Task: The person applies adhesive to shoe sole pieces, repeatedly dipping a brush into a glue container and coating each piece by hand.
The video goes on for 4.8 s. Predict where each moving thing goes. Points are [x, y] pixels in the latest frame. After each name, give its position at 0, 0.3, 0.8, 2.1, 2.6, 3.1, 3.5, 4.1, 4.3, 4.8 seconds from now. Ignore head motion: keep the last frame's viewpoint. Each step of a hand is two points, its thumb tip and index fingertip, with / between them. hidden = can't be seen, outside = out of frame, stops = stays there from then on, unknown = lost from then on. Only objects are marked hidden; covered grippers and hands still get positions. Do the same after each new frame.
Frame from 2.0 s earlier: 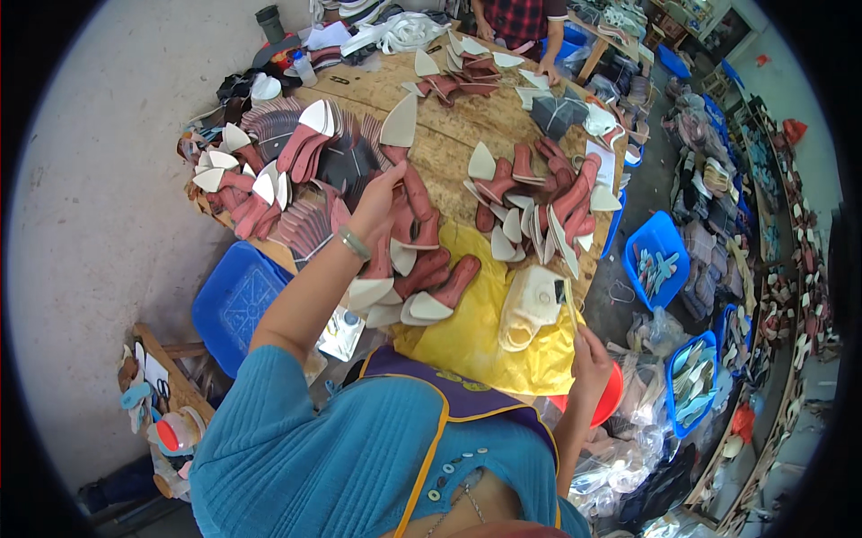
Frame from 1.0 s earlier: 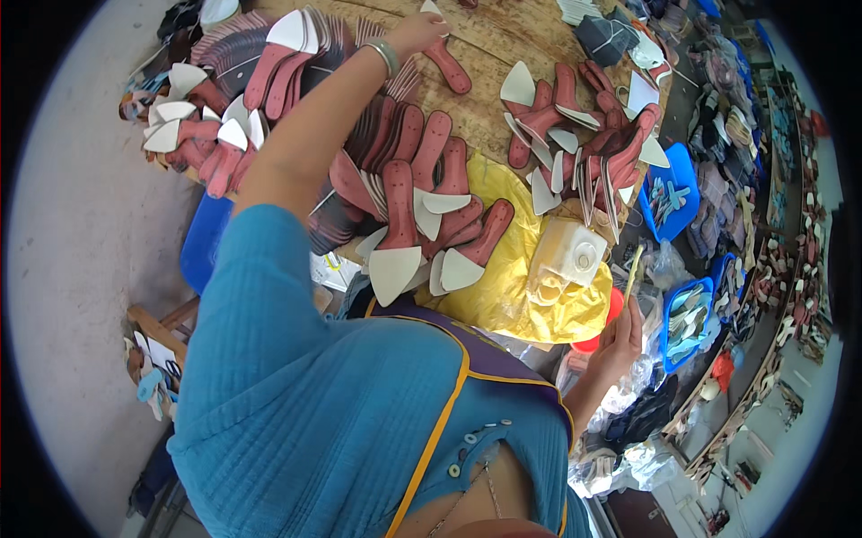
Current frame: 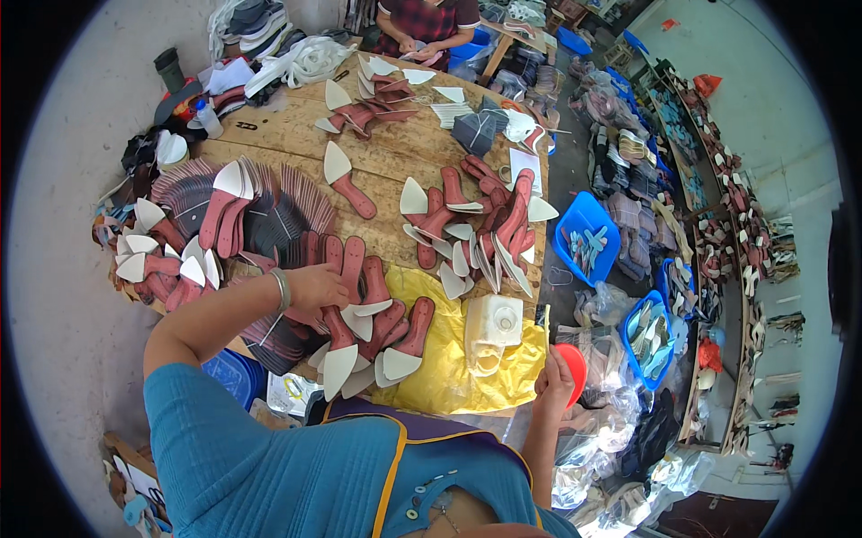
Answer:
wooden-handled glue brush: [547, 330] [546, 325] [550, 331] [517, 342] [506, 369] [488, 363] [492, 378] [557, 357] [503, 366] [552, 342]
red sole piece with white toe: [338, 343] [369, 281] [405, 252] [396, 317] [444, 356] [446, 379] [457, 380] [490, 382] [495, 383] [489, 374]
left hand: [319, 321]/[338, 310] [336, 302]/[342, 279] [374, 294]/[399, 285] [390, 343]/[403, 336] [433, 377]/[432, 371] [437, 397]/[435, 390] [449, 393]/[445, 390] [478, 396]/[475, 393] [482, 397]/[478, 394] [480, 388]/[476, 382]
right hand: [550, 359]/[549, 348] [551, 354]/[550, 344] [551, 360]/[551, 350] [527, 368]/[528, 360] [517, 386]/[518, 379] [497, 376]/[497, 369] [500, 397]/[500, 390] [548, 382]/[553, 375] [524, 385]/[528, 377] [540, 369]/[544, 361]

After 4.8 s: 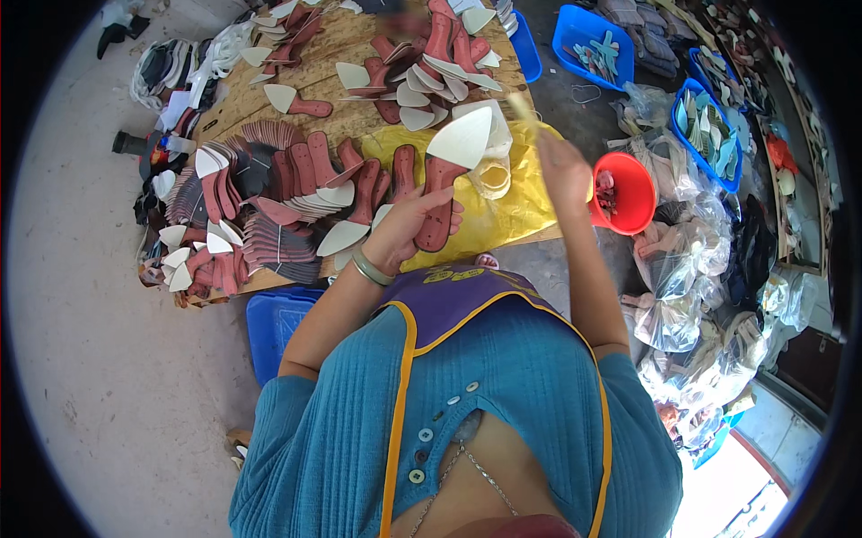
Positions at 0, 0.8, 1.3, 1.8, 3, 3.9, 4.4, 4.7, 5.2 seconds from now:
wooden-handled glue brush: [525, 116] [535, 115] [499, 184] [509, 196] [460, 147] [463, 144] [450, 119] [432, 107] [393, 64]
red sole piece with white toe: [446, 169] [417, 165] [405, 170] [411, 178] [420, 188] [394, 171] [381, 168] [362, 164] [324, 155]
left hand: [449, 191]/[454, 191] [411, 183]/[422, 178] [402, 216]/[382, 180] [408, 222]/[385, 184] [401, 227]/[386, 187] [388, 220]/[357, 187] [379, 217]/[347, 186] [357, 217]/[325, 186] [324, 207]/[288, 180]
right hand: [530, 152]/[530, 140] [550, 146]/[550, 137] [511, 189]/[513, 185] [525, 204]/[526, 201] [497, 168]/[496, 154] [499, 165]/[495, 151] [483, 142]/[479, 130] [470, 125]/[463, 112] [431, 79]/[426, 67]

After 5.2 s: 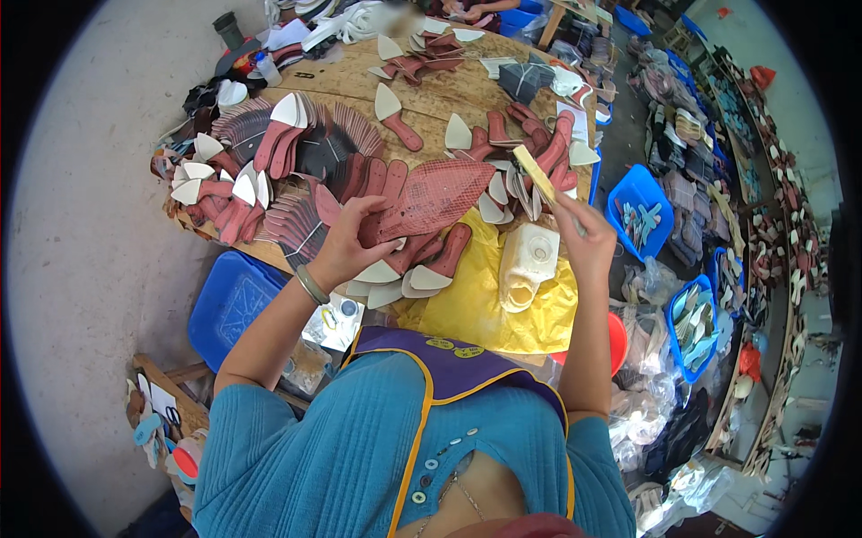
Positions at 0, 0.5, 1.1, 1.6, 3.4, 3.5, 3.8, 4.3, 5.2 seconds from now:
wooden-handled glue brush: [536, 175] [459, 160] [564, 156] [617, 184] [618, 271] [619, 272] [620, 285] [608, 272] [578, 301]
red sole piece with white toe: [426, 200] [408, 189] [400, 167] [404, 123] [414, 118] stops
red sole piece with white toe: [415, 205] [415, 205] [415, 205] [415, 205] [436, 214] [435, 214] [438, 190] [433, 121] [489, 270]
left hand: [397, 245]/[385, 199] [380, 216]/[383, 178] [384, 217]/[367, 177] [402, 129]/[412, 133] [424, 201]/[434, 203] [425, 200]/[433, 203] [427, 180]/[437, 180] [428, 133]/[444, 128] [450, 277]/[466, 276]
right hand: [555, 210]/[558, 197] [496, 192]/[496, 179] [585, 180]/[587, 171] [624, 214]/[623, 204] [610, 299]/[613, 289] [610, 302]/[613, 292] [611, 312]/[614, 303] [600, 300]/[603, 292] [578, 326]/[579, 319]

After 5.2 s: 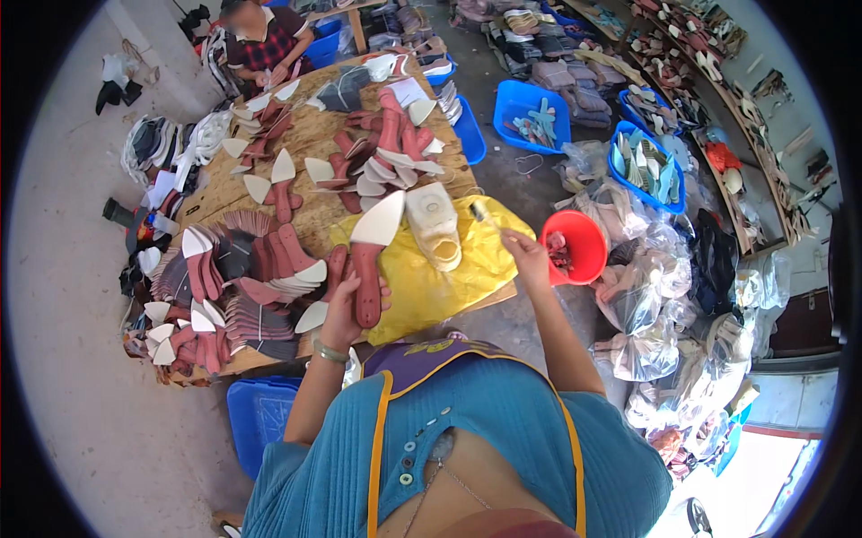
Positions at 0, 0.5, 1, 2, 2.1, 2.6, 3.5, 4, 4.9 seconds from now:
wooden-handled glue brush: [488, 221] [464, 253] [462, 246] [464, 266] [468, 262] [476, 213] [451, 252] [461, 264] [449, 204]
red sole piece with white toe: [370, 250] [380, 275] [376, 302] [397, 296] [403, 294] [426, 281] [373, 286] [380, 273] [405, 271]
left hand: [358, 278]/[374, 269] [363, 295]/[393, 294] [367, 314]/[388, 313] [396, 309]/[410, 314] [405, 305]/[414, 307] [429, 295]/[443, 303] [371, 301]/[387, 308] [390, 310]/[371, 291] [399, 311]/[381, 285]
right hand: [504, 240]/[503, 234] [484, 266]/[483, 257] [481, 255]/[481, 251] [482, 278]/[478, 269] [486, 270]/[482, 264] [491, 239]/[490, 230] [466, 260]/[465, 256] [479, 277]/[477, 273] [473, 223]/[470, 213]

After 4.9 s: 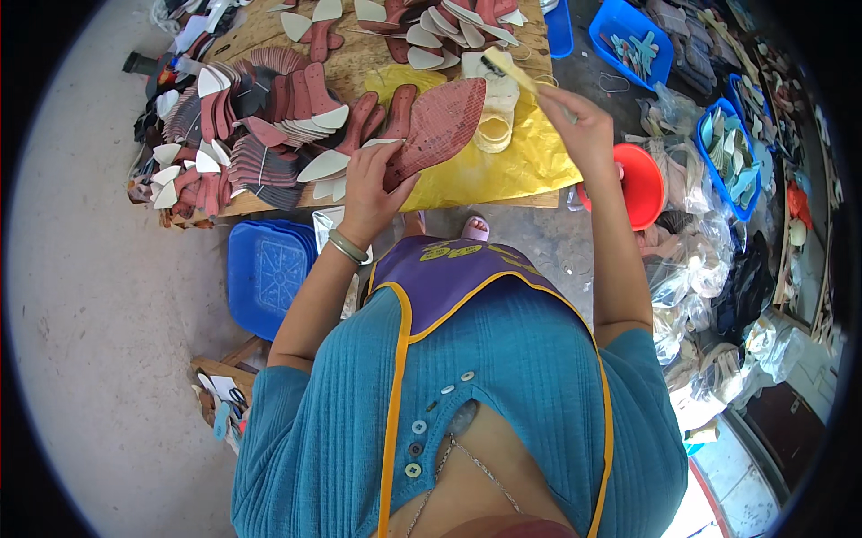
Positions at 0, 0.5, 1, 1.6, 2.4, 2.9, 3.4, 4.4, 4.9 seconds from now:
wooden-handled glue brush: [515, 73] [493, 87] [439, 112] [464, 75] [485, 39] outside [489, 20] [496, 33] [498, 39]
red sole piece with white toe: [434, 133] [434, 133] [434, 133] [382, 85] [348, 29] [367, 53] [277, 37] [307, 38] [307, 38]
right hand: [539, 105]/[538, 92] [517, 116]/[517, 106] [492, 131]/[489, 116] [518, 91]/[515, 77] [528, 75]/[524, 58] [467, 11]/outside [518, 47]/[519, 36] [509, 58]/[516, 49] [511, 68]/[518, 58]

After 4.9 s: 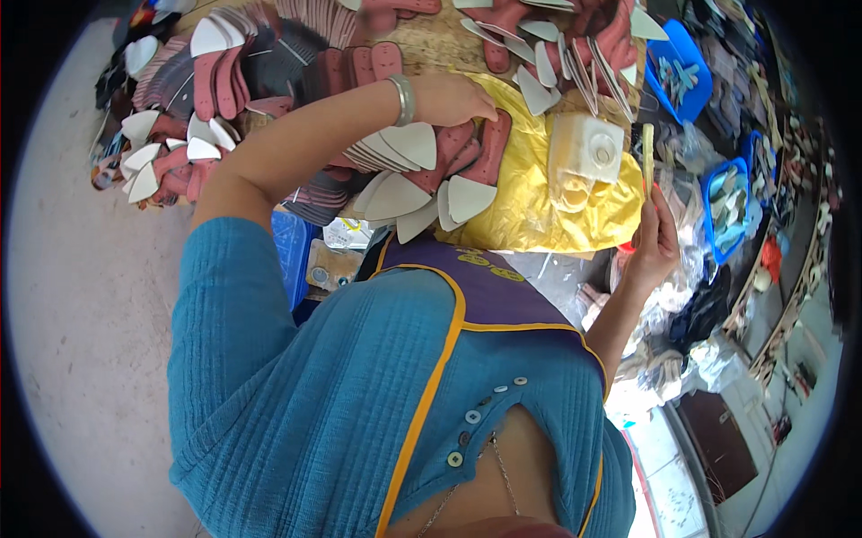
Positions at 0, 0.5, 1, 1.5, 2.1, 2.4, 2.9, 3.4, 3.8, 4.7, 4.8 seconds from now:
wooden-handled glue brush: [648, 159] [656, 229] [581, 211] [573, 199] [577, 224] [620, 198] [559, 198] [586, 172] [589, 204] [593, 218] [583, 229]
red sole piece with white toe: [482, 169] [478, 170] [547, 138] [515, 199] [553, 243] [554, 254] [550, 244] [531, 223] [514, 194] [532, 206] [532, 209]
left hand: [470, 116]/[491, 116] [486, 132]/[501, 139] [488, 143]/[497, 119] [487, 231]/[491, 212] [532, 264]/[530, 239] [535, 273]/[534, 243] [529, 267]/[527, 231] [503, 234]/[512, 218] [471, 213]/[498, 210] [494, 240]/[486, 204] [491, 243]/[485, 210]
right hand: [648, 206]/[655, 191] [647, 263]/[654, 252] [589, 231]/[591, 226] [581, 223]/[581, 213] [594, 249]/[596, 236] [617, 232]/[621, 224] [586, 222]/[587, 209] [588, 210]/[590, 201] [601, 226]/[600, 217] [605, 254]/[606, 238] [604, 256]/[606, 240]

